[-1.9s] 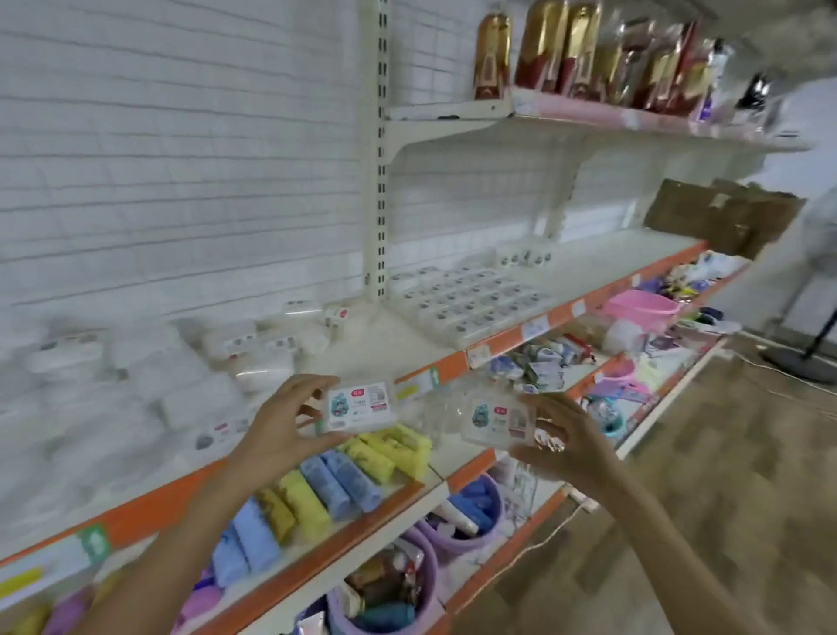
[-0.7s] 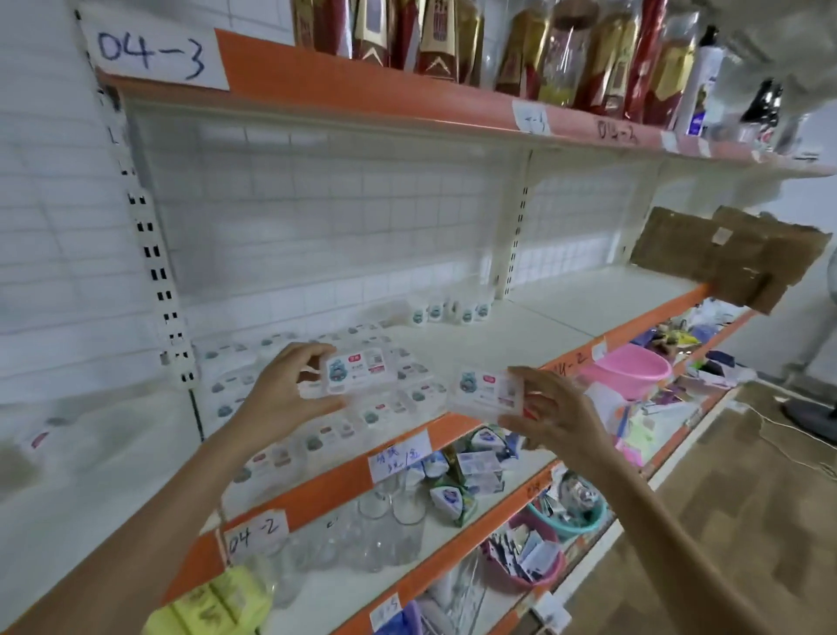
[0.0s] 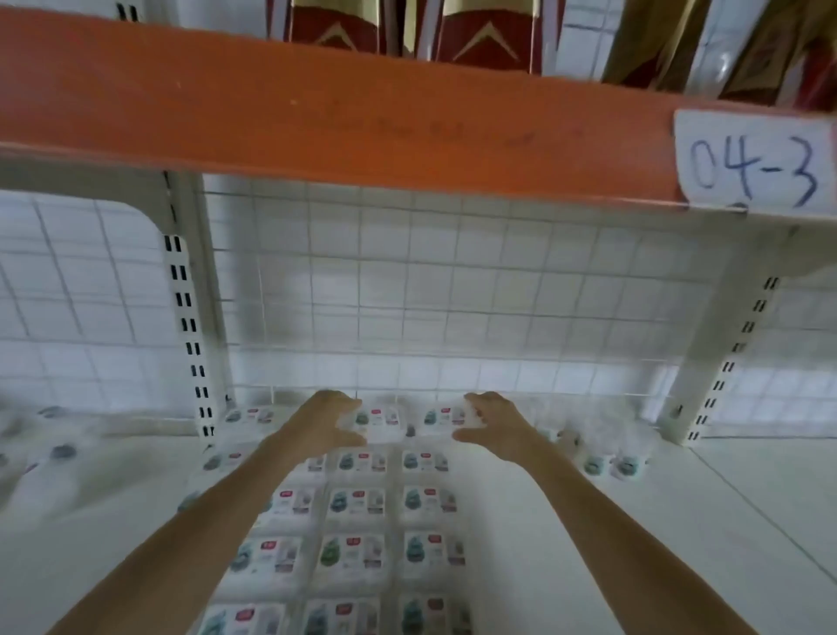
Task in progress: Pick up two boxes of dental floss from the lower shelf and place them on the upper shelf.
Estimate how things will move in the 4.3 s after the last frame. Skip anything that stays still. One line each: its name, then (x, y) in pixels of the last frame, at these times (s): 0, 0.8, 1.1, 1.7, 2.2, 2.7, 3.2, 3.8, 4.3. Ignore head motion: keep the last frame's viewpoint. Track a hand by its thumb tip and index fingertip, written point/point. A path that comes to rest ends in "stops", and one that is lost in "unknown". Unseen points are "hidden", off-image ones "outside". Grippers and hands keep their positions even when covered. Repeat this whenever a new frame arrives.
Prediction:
clear flat dental floss box: (442, 418) (424, 419) (426, 421) (426, 421) (426, 421) hidden hidden hidden hidden
left hand: (371, 438)/(359, 397) (355, 432)/(348, 400) (346, 441)/(338, 406) outside unknown
right hand: (451, 433)/(464, 393) (436, 437)/(444, 409) (429, 452)/(446, 417) outside outside unknown

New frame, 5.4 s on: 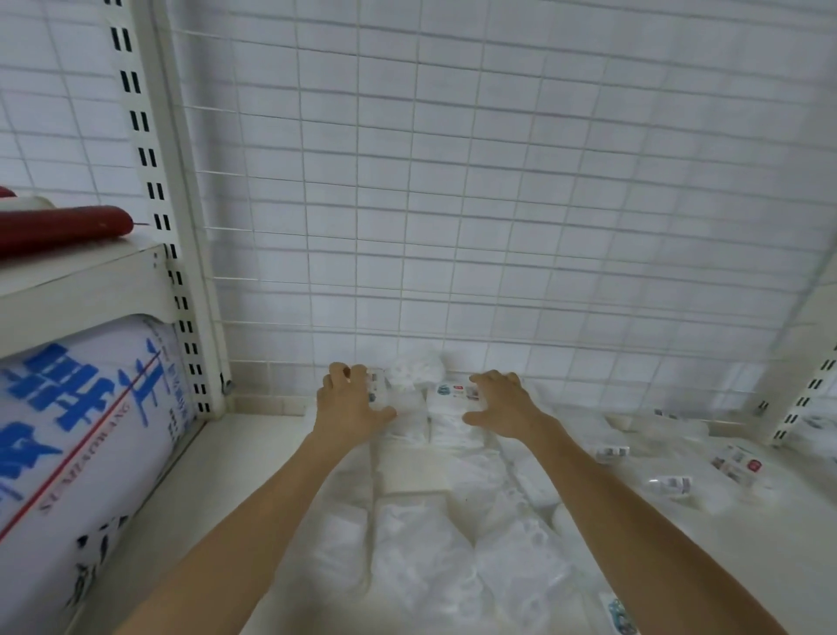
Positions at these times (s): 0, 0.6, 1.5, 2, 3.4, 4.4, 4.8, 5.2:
clear flat dental floss box: (370, 389) (352, 400) (454, 491) outside outside outside outside outside
clear flat dental floss box: (455, 397) (456, 412) (606, 534) outside outside outside stops
left hand: (393, 407)/(360, 368) (351, 426)/(328, 381) (432, 521)/(444, 441) outside outside outside stops
right hand: (463, 416)/(472, 378) (468, 434)/(467, 386) (610, 576)/(630, 496) outside outside outside outside outside

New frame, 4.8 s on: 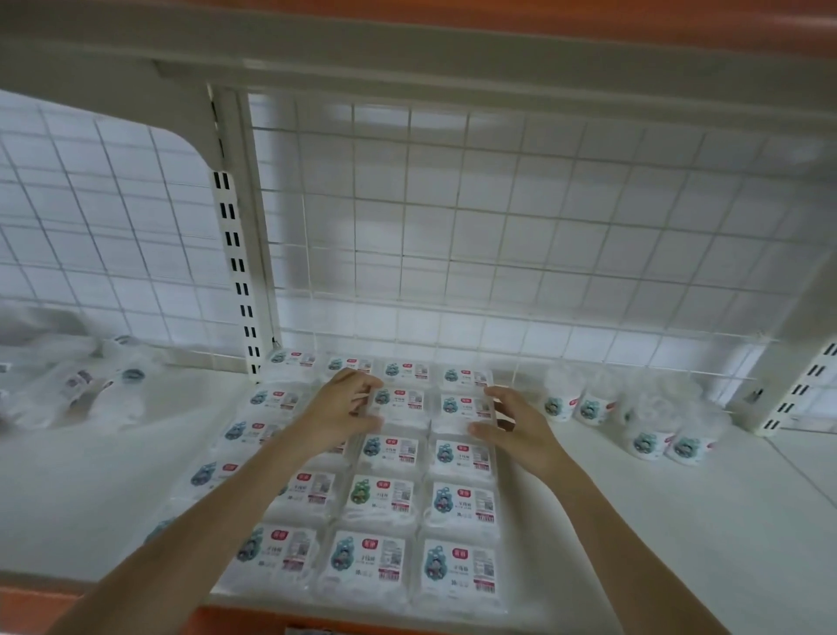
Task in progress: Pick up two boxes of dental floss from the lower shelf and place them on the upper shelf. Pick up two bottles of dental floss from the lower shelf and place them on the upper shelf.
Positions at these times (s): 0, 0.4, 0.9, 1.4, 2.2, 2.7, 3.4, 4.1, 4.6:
left hand: (384, 422)/(384, 385) (387, 421)/(383, 384) (397, 417)/(383, 371) (351, 595)/(342, 532) unknown
right hand: (469, 428)/(481, 393) (469, 429)/(484, 394) (459, 427)/(490, 385) (566, 634)/(553, 552) outside unknown

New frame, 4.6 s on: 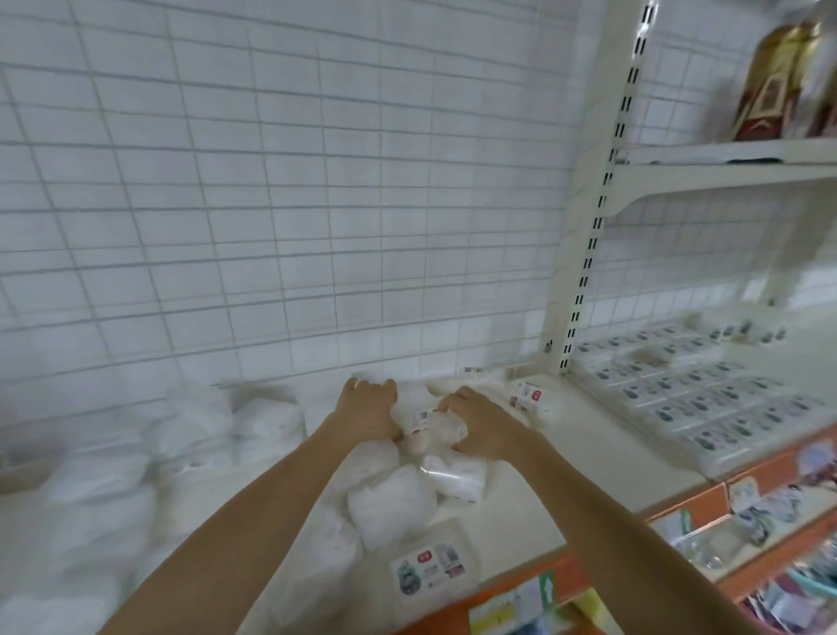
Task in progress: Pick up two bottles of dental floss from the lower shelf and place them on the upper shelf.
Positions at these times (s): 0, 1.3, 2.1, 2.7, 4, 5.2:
small round dental floss bottle: (375, 397) (383, 387) (487, 441) outside (781, 348) (754, 342)
small round dental floss bottle: (445, 426) (492, 414) (642, 468) outside outside (742, 343)
left hand: (404, 431)/(393, 391) (380, 352)/(388, 343) (512, 415)/(496, 383) outside (810, 334)/(778, 320) (763, 334)/(755, 326)
right hand: (448, 444)/(437, 404) (490, 382)/(474, 384) (661, 435)/(628, 433) outside outside (775, 326)/(764, 323)

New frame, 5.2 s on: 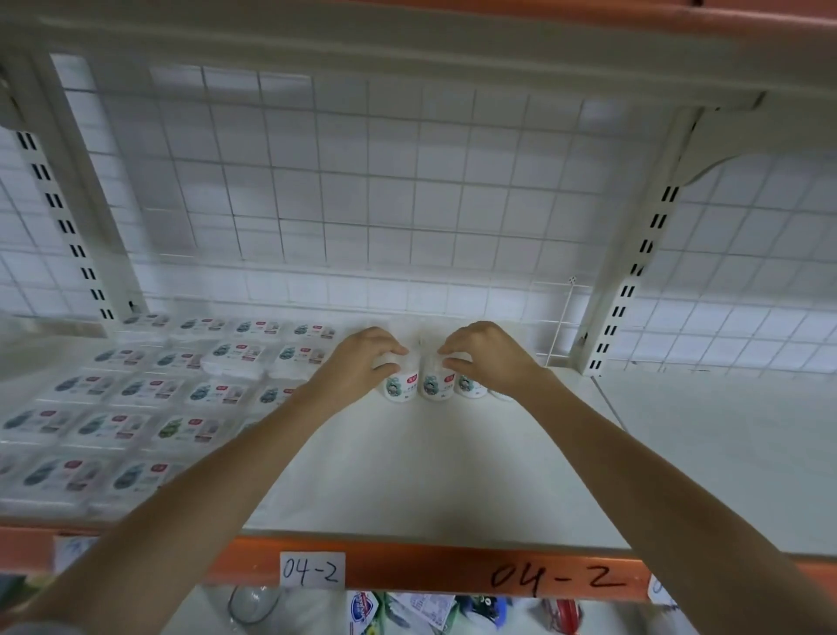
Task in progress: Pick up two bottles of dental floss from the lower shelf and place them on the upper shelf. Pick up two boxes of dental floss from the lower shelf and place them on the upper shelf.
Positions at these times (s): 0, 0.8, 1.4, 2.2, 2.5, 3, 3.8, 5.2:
left hand: (395, 367)/(402, 352) (398, 359)/(395, 346) (394, 351)/(392, 345) (321, 501)/(312, 471) outside unknown
right hand: (447, 362)/(442, 353) (443, 358)/(441, 353) (445, 356)/(442, 352) (533, 534)/(531, 481) outside outside outside outside

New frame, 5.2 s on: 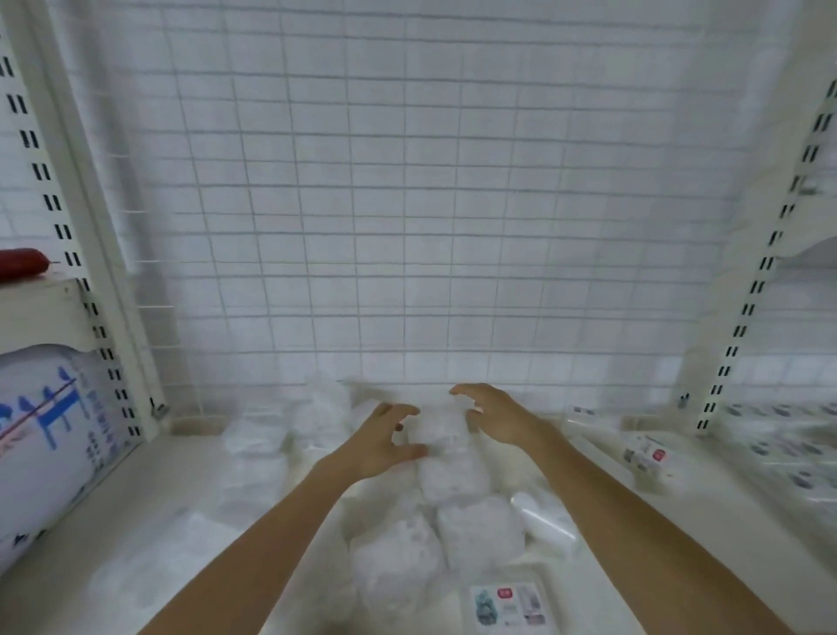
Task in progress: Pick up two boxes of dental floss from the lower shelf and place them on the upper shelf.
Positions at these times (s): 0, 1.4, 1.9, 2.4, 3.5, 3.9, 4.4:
clear flat dental floss box: (408, 429) (411, 420) (406, 439) (407, 439) outside outside outside
clear flat dental floss box: (447, 418) (473, 411) (467, 424) (474, 431) outside hidden outside
left hand: (428, 447)/(419, 409) (393, 398)/(395, 419) (400, 424)/(397, 422) (398, 470)/(394, 416) outside outside outside
right hand: (467, 412)/(450, 393) (487, 381)/(482, 398) (480, 427)/(477, 408) (482, 463)/(488, 411) outside unknown

